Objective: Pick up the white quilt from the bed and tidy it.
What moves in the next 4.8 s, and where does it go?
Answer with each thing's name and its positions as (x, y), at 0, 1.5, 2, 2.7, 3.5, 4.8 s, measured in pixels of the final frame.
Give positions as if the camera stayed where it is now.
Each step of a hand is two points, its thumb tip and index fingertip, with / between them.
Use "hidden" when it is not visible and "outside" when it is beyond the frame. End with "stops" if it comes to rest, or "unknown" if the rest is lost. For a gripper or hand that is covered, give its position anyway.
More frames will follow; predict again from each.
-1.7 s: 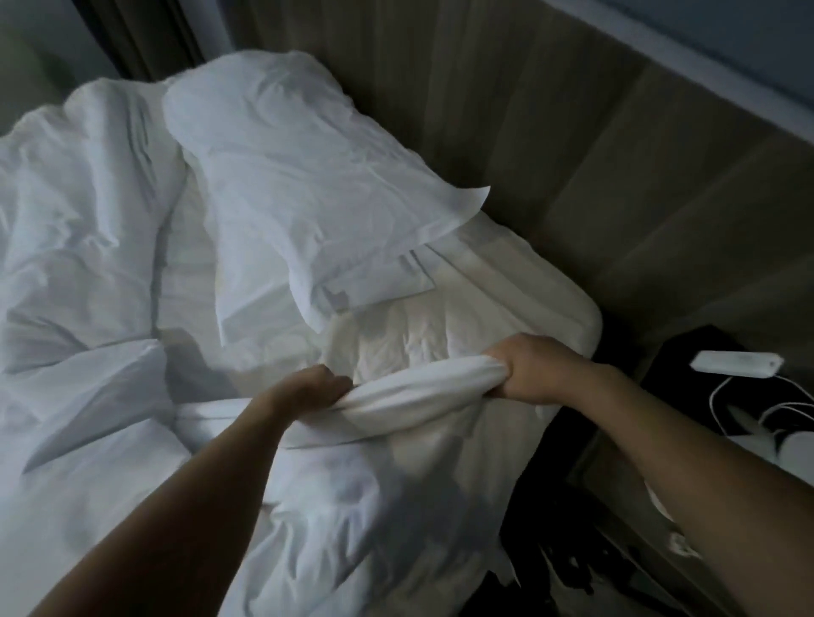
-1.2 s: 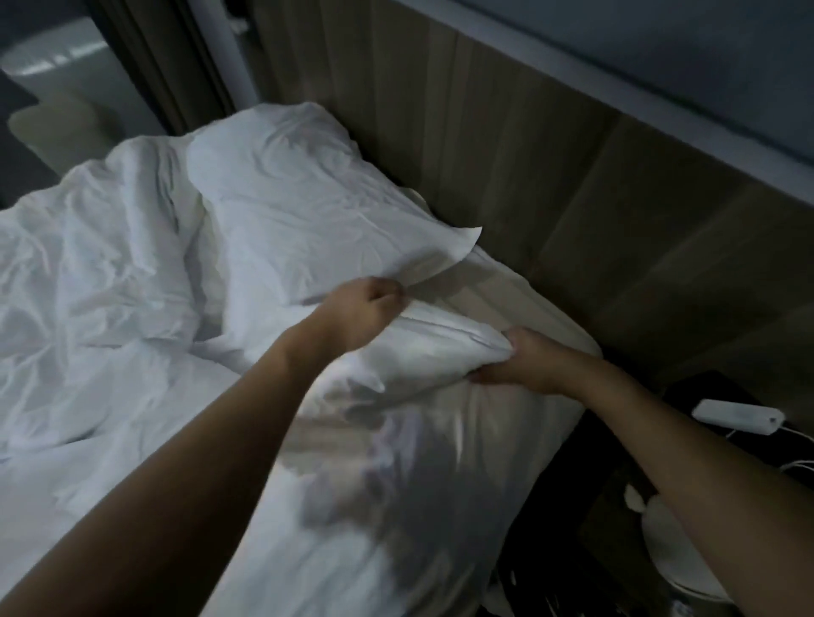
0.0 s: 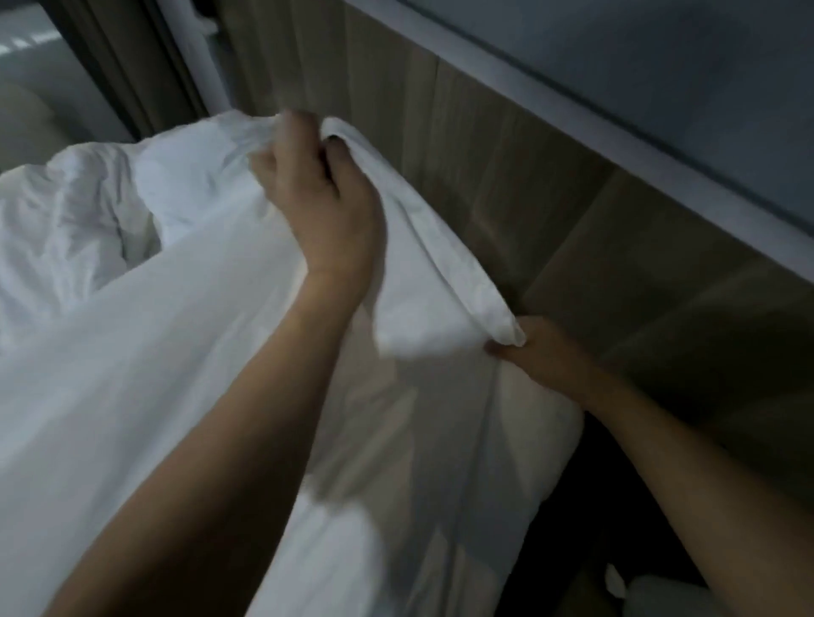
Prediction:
white quilt: (140, 369) (70, 397) (247, 363) (347, 372) (353, 419) outside
left hand: (326, 152)/(336, 162) (187, 289)/(196, 299) (366, 316)/(352, 294) (409, 328)/(405, 334) (420, 360)/(419, 382) unknown
right hand: (486, 344)/(490, 337) (270, 347)/(266, 341) (424, 324)/(435, 309) (504, 358)/(510, 359) (541, 352)/(562, 343) unknown

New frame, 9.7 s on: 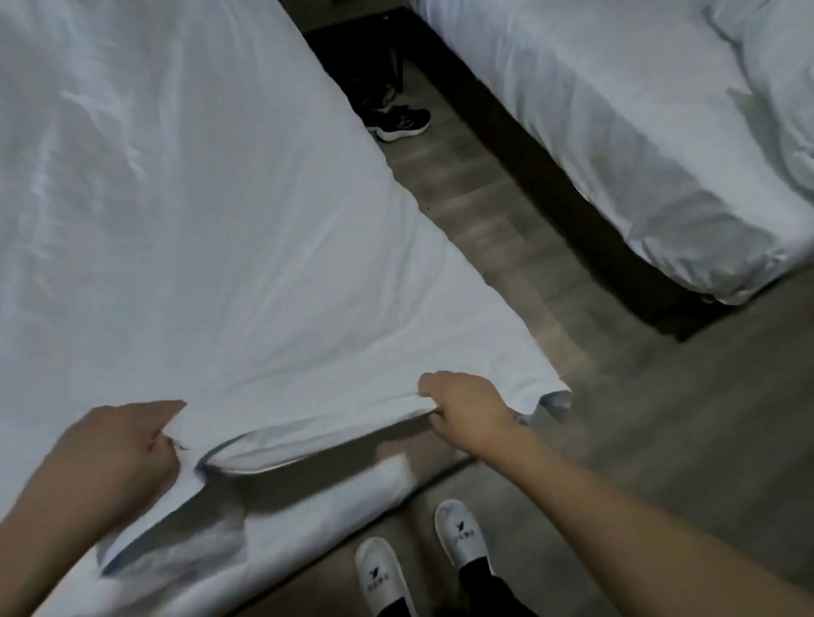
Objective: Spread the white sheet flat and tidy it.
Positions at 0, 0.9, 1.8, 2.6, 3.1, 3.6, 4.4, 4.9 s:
white quilt: (216, 216) (19, 337) (62, 382) outside outside outside outside hidden
left hand: (170, 437)/(180, 438) (205, 616)/(210, 566) outside/(9, 604) outside outside outside outside unknown
right hand: (432, 407)/(426, 393) (320, 564)/(310, 495) outside outside outside outside unknown

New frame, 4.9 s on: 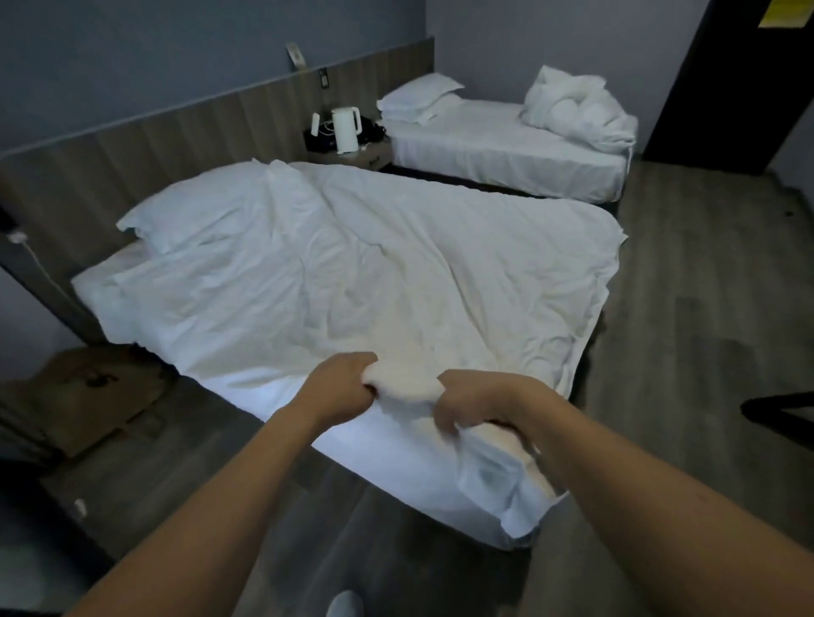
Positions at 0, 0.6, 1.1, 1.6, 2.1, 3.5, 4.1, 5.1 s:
white quilt: (369, 286) (315, 259) (326, 260) (431, 297) (431, 297) (121, 157) (88, 153) (112, 176)
left hand: (368, 387)/(367, 386) (309, 300)/(312, 288) (299, 336)/(300, 341) (171, 274)/(176, 281) (97, 242)/(102, 247) (55, 138)/(69, 145) (42, 170)/(40, 148) (65, 165)/(80, 175)
right hand: (442, 433)/(439, 416) (343, 345)/(348, 329) (370, 330)/(378, 327) (215, 271)/(223, 264) (140, 238)/(153, 232) (102, 200)/(100, 201) (60, 200)/(64, 203) (97, 227)/(102, 229)

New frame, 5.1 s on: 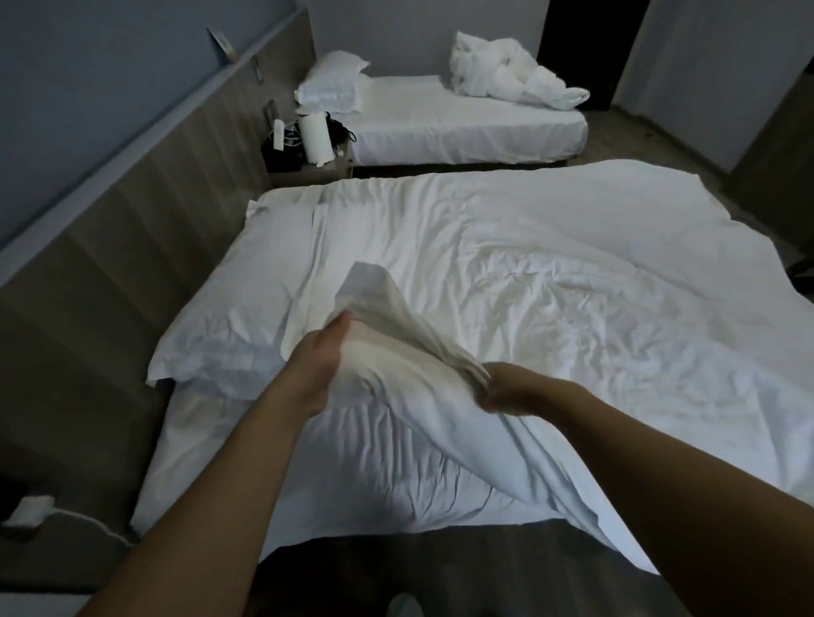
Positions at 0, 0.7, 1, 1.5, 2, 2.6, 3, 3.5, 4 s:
white quilt: (534, 293) (594, 258) (566, 212) (543, 197) (564, 196) (648, 187) (655, 216) (626, 276) (687, 232)
left hand: (351, 310)/(358, 318) (470, 286)/(476, 285) (416, 246)/(405, 231) (467, 182)/(469, 187) (537, 210)/(535, 214) (645, 217)/(642, 222) (595, 184)/(582, 181) (645, 371)/(618, 384) (733, 285)/(733, 289)
right hand: (481, 399)/(479, 398) (561, 375)/(551, 372) (551, 263)/(547, 269) (577, 271)/(570, 273) (616, 274)/(609, 271) (692, 248)/(695, 247) (682, 328)/(683, 320) (714, 381)/(704, 371) (746, 369)/(775, 364)

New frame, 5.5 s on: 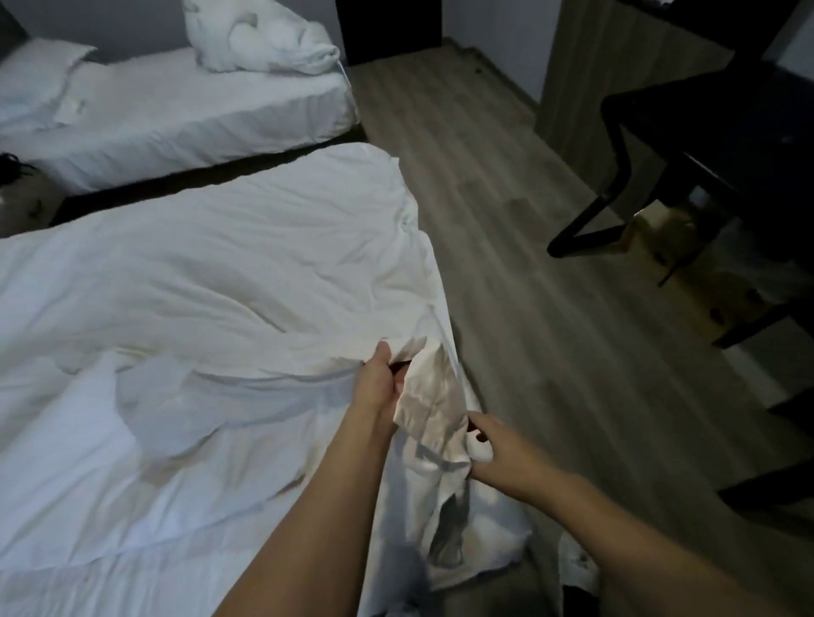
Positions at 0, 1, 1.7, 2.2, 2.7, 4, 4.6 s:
white quilt: (203, 331) (326, 167) (306, 48) (293, 21) (182, 292) (182, 292) (161, 268)
left hand: (391, 345)/(418, 349) (384, 138)/(383, 157) (312, 48)/(313, 62) (305, 21)/(308, 30) (302, 63)/(306, 70) (174, 223)/(177, 234) (170, 186)/(169, 194)
right hand: (449, 464)/(450, 414) (479, 141)/(490, 143) (379, 42)/(394, 36) (358, 8)/(362, 16) (308, 31)/(296, 37) (130, 188)/(125, 202) (97, 209)/(99, 202)

